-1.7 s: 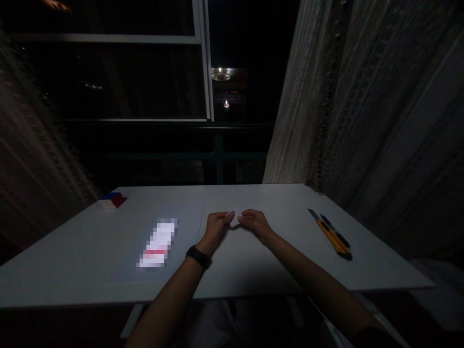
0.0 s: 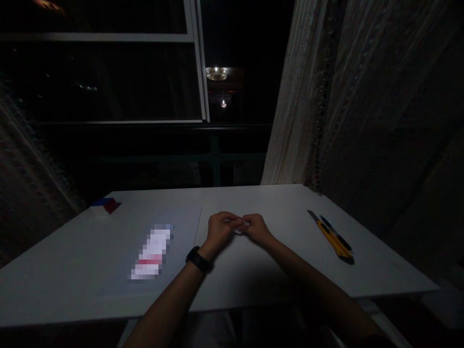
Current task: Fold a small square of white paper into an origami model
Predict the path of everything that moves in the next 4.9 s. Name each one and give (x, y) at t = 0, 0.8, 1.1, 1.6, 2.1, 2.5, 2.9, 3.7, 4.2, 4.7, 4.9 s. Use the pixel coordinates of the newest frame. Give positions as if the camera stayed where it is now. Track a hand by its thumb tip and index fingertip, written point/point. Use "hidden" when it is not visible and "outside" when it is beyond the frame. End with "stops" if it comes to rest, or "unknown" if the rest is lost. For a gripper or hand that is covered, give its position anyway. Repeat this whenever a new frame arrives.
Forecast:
small folded white paper: (242, 227) (231, 235) (228, 234) (232, 233) (232, 234) (235, 237) (241, 236) (236, 231) (239, 231) (233, 233) (232, 234)
left hand: (242, 222)/(240, 221) (229, 228)/(230, 232) (223, 227)/(223, 224) (195, 224)/(184, 216) (204, 220)/(201, 215) (230, 229)/(229, 238) (234, 231)/(233, 239) (230, 225)/(230, 234) (241, 224)/(241, 226) unknown
right hand: (236, 227)/(239, 230) (230, 232)/(235, 232) (229, 230)/(234, 233) (230, 229)/(239, 234) (230, 230)/(236, 234) (234, 230)/(236, 229) (237, 226)/(242, 228) (234, 234)/(236, 221) (236, 237)/(237, 220) (233, 233)/(234, 223) (233, 235)/(233, 224)

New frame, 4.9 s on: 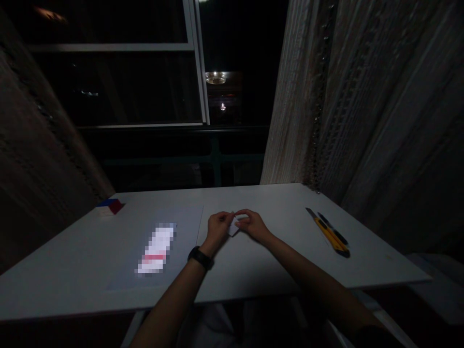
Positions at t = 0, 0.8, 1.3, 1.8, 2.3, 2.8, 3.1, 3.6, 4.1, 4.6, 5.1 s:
small folded white paper: (235, 225) (233, 217) (233, 217) (233, 216) (234, 217) (235, 220) (233, 221) stops
left hand: (234, 214)/(235, 219) (235, 216)/(231, 209) (233, 214)/(231, 208) (238, 219)/(233, 206) (237, 220)/(234, 209) (234, 214)/(236, 211) (235, 215)/(234, 212) stops
right hand: (236, 225)/(235, 216) (240, 221)/(239, 214) (240, 221)/(238, 213) (241, 218)/(238, 212) (241, 217)/(239, 212) (240, 220)/(238, 215) stops

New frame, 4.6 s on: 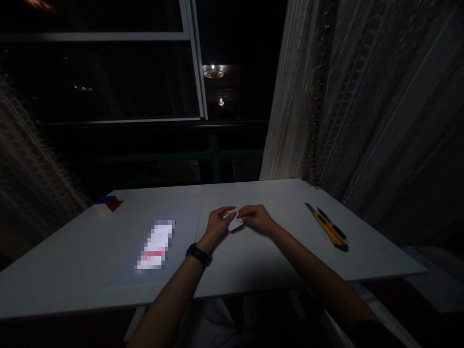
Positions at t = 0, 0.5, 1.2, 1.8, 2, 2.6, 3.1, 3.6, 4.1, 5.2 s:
small folded white paper: (234, 220) (235, 220) (237, 222) (230, 220) (230, 222) (234, 216) (235, 213) (235, 211) (237, 215) (240, 217)
right hand: (241, 219)/(238, 218) (238, 219)/(238, 214) (235, 225)/(234, 210) (230, 226)/(229, 212) (231, 229)/(227, 216) (235, 226)/(231, 212) (237, 220)/(234, 211) (238, 214)/(237, 207) (239, 213)/(238, 214) (238, 217)/(241, 211)

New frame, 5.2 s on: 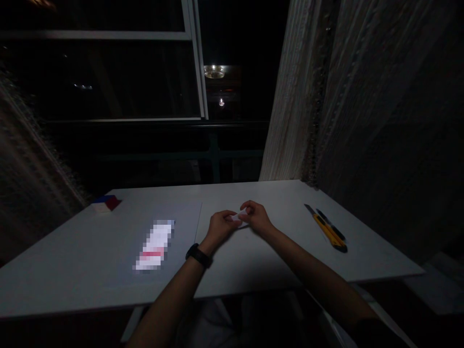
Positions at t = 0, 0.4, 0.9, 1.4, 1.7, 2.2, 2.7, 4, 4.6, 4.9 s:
small folded white paper: (241, 217) (240, 217) (240, 216) (241, 220) (234, 213) (234, 222) (233, 221) (235, 226) stops
left hand: (242, 222)/(237, 218) (243, 226)/(238, 219) (244, 226)/(240, 218) (245, 227)/(240, 216) (239, 218)/(234, 209) (236, 214)/(234, 210) (233, 211)/(233, 208) (238, 217)/(237, 215) stops
right hand: (238, 217)/(242, 211) (238, 221)/(239, 209) (237, 221)/(238, 211) (238, 217)/(240, 209) (240, 215)/(239, 207) (239, 216)/(237, 213) (241, 219)/(237, 214) (239, 226)/(237, 221) (239, 220)/(237, 217) (240, 221)/(239, 218)

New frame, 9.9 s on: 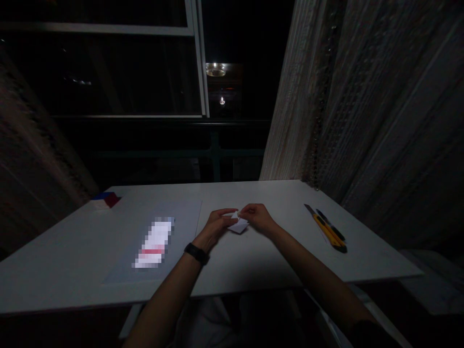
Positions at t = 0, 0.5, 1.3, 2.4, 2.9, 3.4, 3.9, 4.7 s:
small folded white paper: (238, 223) (238, 222) (240, 228) stops
left hand: (239, 220)/(237, 210) (240, 221)/(239, 210) (237, 215)/(240, 218) (239, 219)/(240, 221) stops
right hand: (238, 215)/(241, 215) (237, 214)/(241, 213) (238, 220)/(242, 215) (238, 227)/(243, 218) (238, 225)/(243, 217) (240, 225)/(244, 216) (240, 230)/(242, 217) (239, 230)/(238, 217)

